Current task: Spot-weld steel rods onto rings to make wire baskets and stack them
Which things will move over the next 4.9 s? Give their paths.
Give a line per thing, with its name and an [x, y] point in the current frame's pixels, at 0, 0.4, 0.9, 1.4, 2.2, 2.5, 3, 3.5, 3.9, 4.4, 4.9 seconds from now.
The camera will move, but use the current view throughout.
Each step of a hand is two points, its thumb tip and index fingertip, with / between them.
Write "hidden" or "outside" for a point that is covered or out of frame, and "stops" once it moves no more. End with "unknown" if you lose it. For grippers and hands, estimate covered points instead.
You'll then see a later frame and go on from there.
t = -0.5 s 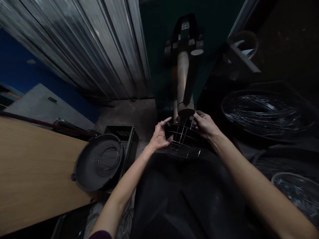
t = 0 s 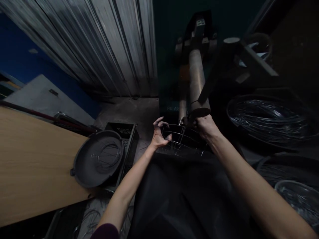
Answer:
wire basket: [184, 138] [184, 137] [183, 139] [190, 139] [189, 166] [202, 207] [191, 199] [191, 199] [191, 197] [189, 187] [194, 162]
steel wire ring: hidden hidden hidden [201, 123] [208, 136] [215, 153] [201, 160] [199, 156] [202, 159] [200, 157] [207, 127]
left hand: [172, 135]/[163, 119] [172, 133]/[163, 117] [173, 132]/[164, 114] [178, 136]/[173, 117] [186, 181]/[199, 182] [190, 210]/[190, 183] [216, 185]/[218, 175] [209, 171]/[209, 169] [202, 166]/[200, 161] [180, 189]/[185, 170] [183, 162]/[191, 142]
right hand: [188, 110]/[195, 114] [187, 109]/[194, 112] [190, 108]/[194, 111] [193, 106]/[202, 109] [212, 129]/[223, 132] [248, 175]/[244, 163] [192, 136]/[185, 130] unknown

